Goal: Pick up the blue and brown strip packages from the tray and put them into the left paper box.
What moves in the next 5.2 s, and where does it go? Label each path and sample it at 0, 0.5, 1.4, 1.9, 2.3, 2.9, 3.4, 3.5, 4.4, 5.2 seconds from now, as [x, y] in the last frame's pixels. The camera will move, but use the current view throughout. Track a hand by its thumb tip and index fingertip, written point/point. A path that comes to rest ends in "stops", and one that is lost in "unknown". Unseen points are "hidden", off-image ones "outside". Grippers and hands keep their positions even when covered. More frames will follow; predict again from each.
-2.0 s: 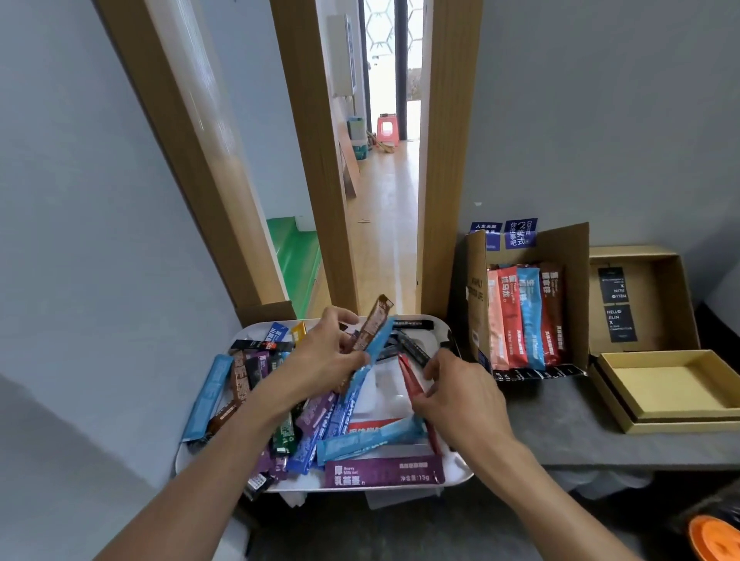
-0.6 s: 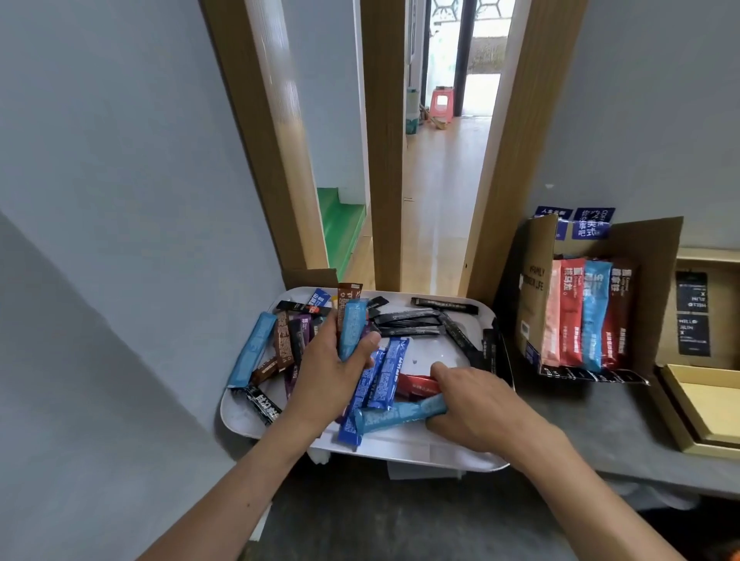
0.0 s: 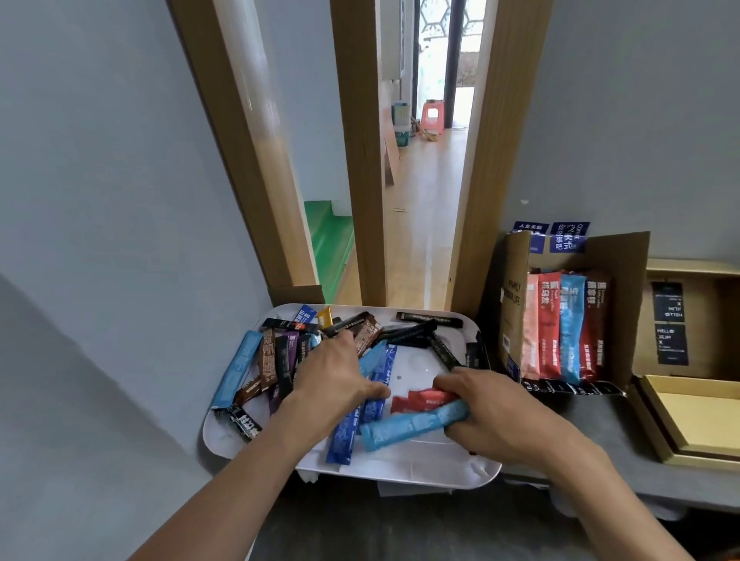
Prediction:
light blue strip packet: [414, 425] [446, 348] [580, 332] [677, 287] [722, 289] [727, 299] [728, 304] [737, 302] outside outside
wide purple strip packet: hidden [481, 444] [581, 435] [693, 403] [659, 377] [608, 365] [611, 349] [611, 347] [627, 382] [666, 377]
red strip packet: [409, 405] [436, 368] [522, 372] [695, 297] [676, 282] [655, 308] [664, 309] [666, 307] [689, 294] outside
red strip packet: [431, 397] [454, 351] [507, 357] [679, 307] [642, 296] [617, 329] [610, 320] [612, 319] [626, 311] [668, 296]
dark blue strip packet: [380, 379] [348, 451] [463, 297] [512, 251] [544, 252] [544, 264] [561, 281] [562, 281] [561, 286] [549, 261]
dark blue strip packet: [346, 430] [333, 466] [457, 375] [518, 333] [541, 333] [529, 344] [557, 353] [556, 355] [550, 361] [552, 338]
light blue strip packet: [371, 360] [381, 367] [434, 286] [474, 251] [506, 251] [512, 259] [523, 261] [524, 263] [526, 272] [511, 250]
brown strip packet: [365, 337] [374, 344] [446, 229] [486, 180] [527, 179] [531, 193] [531, 194] [533, 197] [537, 207] [516, 184]
left hand: [390, 389]/[349, 349] [384, 394]/[357, 355] [492, 302]/[475, 283] [532, 249]/[513, 238] [565, 256]/[548, 241] [566, 272]/[547, 256] [572, 262]/[559, 255] [573, 265]/[561, 255] [580, 278]/[561, 261] [564, 244]/[547, 239]
right hand: [438, 420]/[433, 405] [459, 411]/[443, 393] [537, 414]/[507, 407] [616, 336]/[624, 331] [586, 337]/[601, 313] [571, 358]/[585, 322] [583, 346]/[613, 328] [586, 343]/[618, 327] [581, 333]/[599, 320] [612, 326]/[609, 331]

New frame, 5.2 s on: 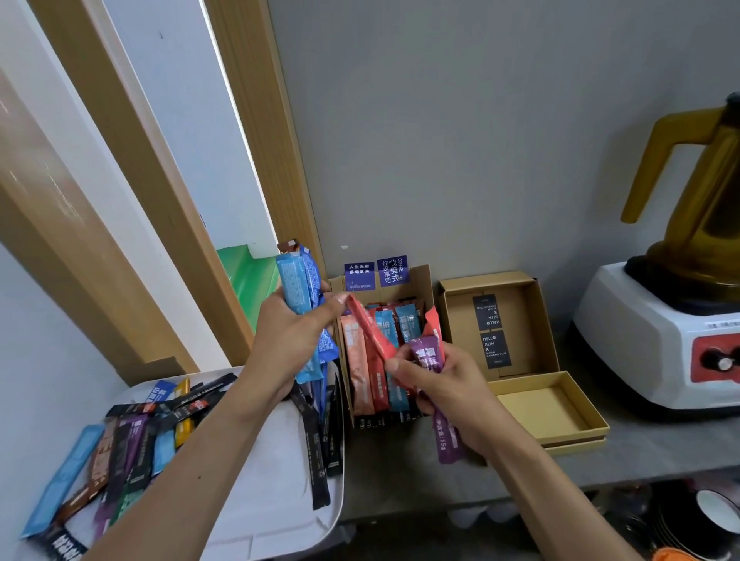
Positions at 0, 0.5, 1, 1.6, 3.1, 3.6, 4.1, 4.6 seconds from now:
wide purple strip packet: [438, 399] [424, 374] [377, 377] [397, 374] [368, 345] [378, 375] stops
red strip packet: [373, 332] [371, 352] [352, 363] [363, 374] stops
red strip packet: [432, 325] [419, 335] [378, 355] [406, 339] [366, 390] [400, 381] [387, 349] [390, 343]
dark blue strip packet: [320, 315] [325, 315] [308, 325] [341, 338] [311, 329] [346, 337] [336, 310] [332, 309]
dark blue strip packet: [320, 391] [322, 393] [314, 400] [313, 422] [310, 407] [320, 413] [331, 391] [332, 391]
light blue strip packet: [298, 307] [304, 310] [285, 316] [327, 326] [291, 321] [331, 326] [316, 306] [309, 302]
brown strip packet: [289, 246] [294, 249] [268, 259] [333, 271] [276, 264] [339, 268] [311, 245] [302, 240]
left hand: [344, 293]/[332, 290] [349, 298]/[333, 295] [329, 302]/[312, 300] [373, 335]/[355, 319] [332, 304]/[314, 305] [382, 340]/[369, 316] [360, 299]/[345, 296] [357, 292]/[340, 289]
right hand: [391, 362]/[396, 364] [381, 378]/[395, 360] [356, 390]/[376, 361] [368, 383]/[377, 352] [360, 406]/[362, 374] [394, 378]/[381, 373] [393, 378]/[388, 361] [393, 388]/[413, 366]

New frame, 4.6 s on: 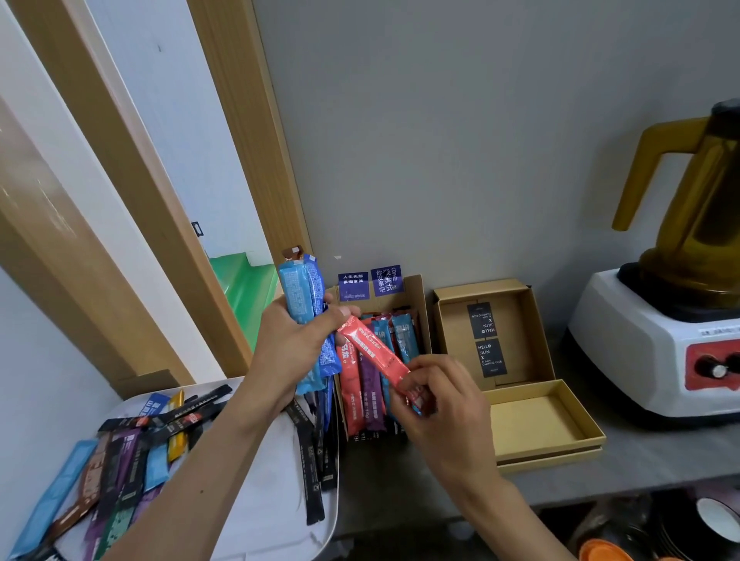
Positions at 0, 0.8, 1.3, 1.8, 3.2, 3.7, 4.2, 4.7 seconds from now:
red strip packet: [380, 357] [418, 339] [378, 376] stops
dark blue strip packet: [324, 322] [339, 403] [331, 423] [333, 381] [416, 345] [403, 360] [402, 346] [399, 343]
dark blue strip packet: [324, 405] [315, 443] [314, 468] [347, 429] [347, 425] [352, 436] [356, 432] [353, 363]
light blue strip packet: [301, 315] [343, 344] [336, 359] [308, 344] [353, 357] [360, 366] [361, 365] [329, 352]
brown strip packet: [293, 253] [347, 295] [340, 313] [295, 281] [356, 314] [362, 328] [361, 327] [325, 287]
slim purple strip packet: hidden hidden [293, 461] hidden hidden hidden hidden [342, 436]
left hand: [348, 304]/[332, 302] [386, 366]/[360, 339] [370, 374]/[354, 361] [348, 321]/[344, 326] [388, 385]/[371, 360] [382, 385]/[371, 371] [386, 382]/[372, 367] [354, 315]/[366, 335]
right hand: [386, 401]/[406, 378] [426, 328]/[437, 316] [382, 372]/[403, 353] [377, 385]/[386, 380] [419, 343]/[431, 319] [398, 354]/[415, 309] [390, 430]/[395, 393] [375, 382]/[376, 398]

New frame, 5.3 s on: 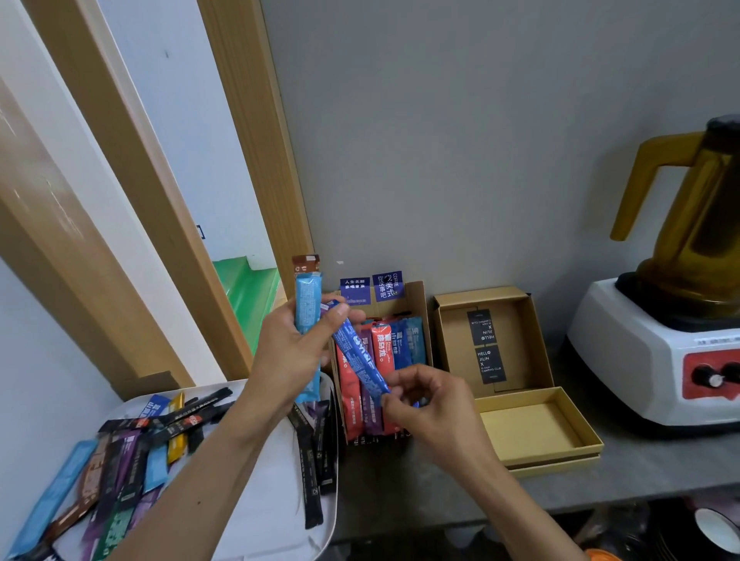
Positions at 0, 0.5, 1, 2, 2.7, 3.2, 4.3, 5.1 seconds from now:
dark blue strip packet: [358, 356] [384, 369] [390, 355] [395, 361] [401, 376] stops
light blue strip packet: [308, 330] [309, 341] [302, 341] [364, 385] [346, 373] [342, 362] [395, 354] [417, 364]
brown strip packet: [306, 265] [316, 273] [309, 277] [375, 349] [342, 319] [311, 292] [317, 320] [374, 364]
slim purple strip packet: [316, 430] [294, 422] [284, 422] hidden [315, 469] hidden [315, 419] hidden
left hand: [342, 304]/[342, 300] [348, 315]/[345, 302] [343, 329]/[335, 314] [386, 400]/[367, 379] [387, 367]/[372, 368] [341, 309]/[355, 310] [348, 332]/[351, 332] [395, 396]/[371, 364]
right hand: [384, 397]/[387, 387] [389, 390]/[408, 382] [434, 352]/[440, 342] [398, 419]/[407, 391] [384, 414]/[392, 386] [356, 399]/[364, 391] [428, 364]/[446, 345] [413, 386]/[425, 377]

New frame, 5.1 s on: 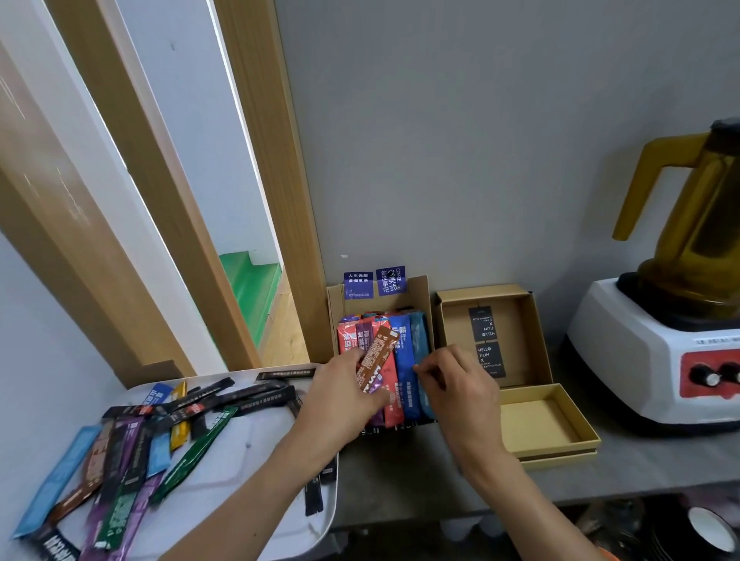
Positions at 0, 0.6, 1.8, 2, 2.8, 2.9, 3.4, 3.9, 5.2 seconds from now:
light blue strip packet: [421, 353] [423, 346] [416, 331] stops
brown strip packet: [376, 356] [377, 357] [310, 313] [306, 306] [301, 333] [309, 335] [324, 317] [424, 326] [513, 315]
slim purple strip packet: hidden hidden [386, 353] [384, 347] [385, 342] [373, 357] [364, 367] [494, 328] [462, 362]
left hand: [397, 387]/[374, 356] [394, 391]/[370, 350] [340, 319]/[335, 307] [332, 314]/[329, 300] [339, 347]/[330, 344] [344, 351]/[335, 347] [352, 325]/[344, 341] [424, 297]/[430, 305] [477, 298]/[477, 298]
right hand: [414, 379]/[426, 370] [413, 405]/[417, 384] [410, 379]/[414, 358] [417, 377]/[427, 356] [380, 356]/[394, 344] [370, 369]/[384, 357] [370, 386]/[377, 371] [499, 335]/[502, 326] [541, 354]/[534, 340]

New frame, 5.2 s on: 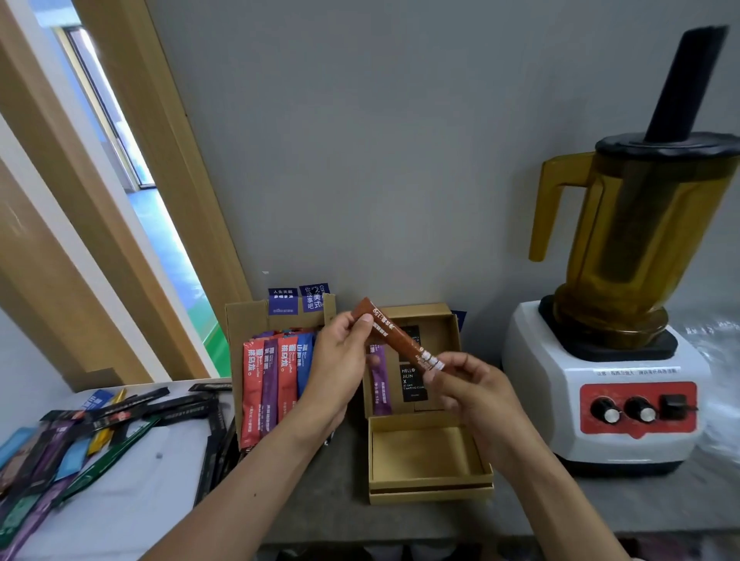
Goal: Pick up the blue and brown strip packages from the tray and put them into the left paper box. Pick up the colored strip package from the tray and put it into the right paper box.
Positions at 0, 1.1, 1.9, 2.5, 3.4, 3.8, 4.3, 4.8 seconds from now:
brown strip packet: [398, 338] [359, 401] hidden hidden hidden hidden hidden hidden
light blue strip packet: [14, 445] [14, 445] outside outside outside hidden hidden hidden
brown strip packet: [14, 466] [14, 466] [14, 466] [28, 452] outside [29, 398] [41, 408] [6, 414]
dark green strip packet: [104, 463] [104, 463] [90, 483] [88, 446] [116, 441] [112, 403] [126, 415] [133, 444]
yellow strip packet: [104, 428] [104, 428] [104, 428] [104, 428] [104, 428] [101, 416] [114, 433] [136, 457]
small light blue packet: [73, 458] [73, 458] [73, 458] [67, 449] [93, 438] hidden hidden hidden
blue packet with white print: [97, 400] [97, 400] [97, 400] [97, 400] [97, 400] [97, 400] [86, 406] [43, 433]
left hand: [367, 318]/[374, 319] [209, 406]/[206, 410] [13, 459]/[1, 448] [24, 464]/[6, 438] outside [35, 432]/[15, 420] [38, 438]/[21, 420] outside
right hand: [426, 379]/[429, 364] [337, 347]/[342, 332] [96, 479]/[93, 469] [35, 471]/[98, 458] [100, 471]/[119, 454] [78, 434]/[115, 415] [100, 466]/[124, 439] [123, 482]/[137, 461]

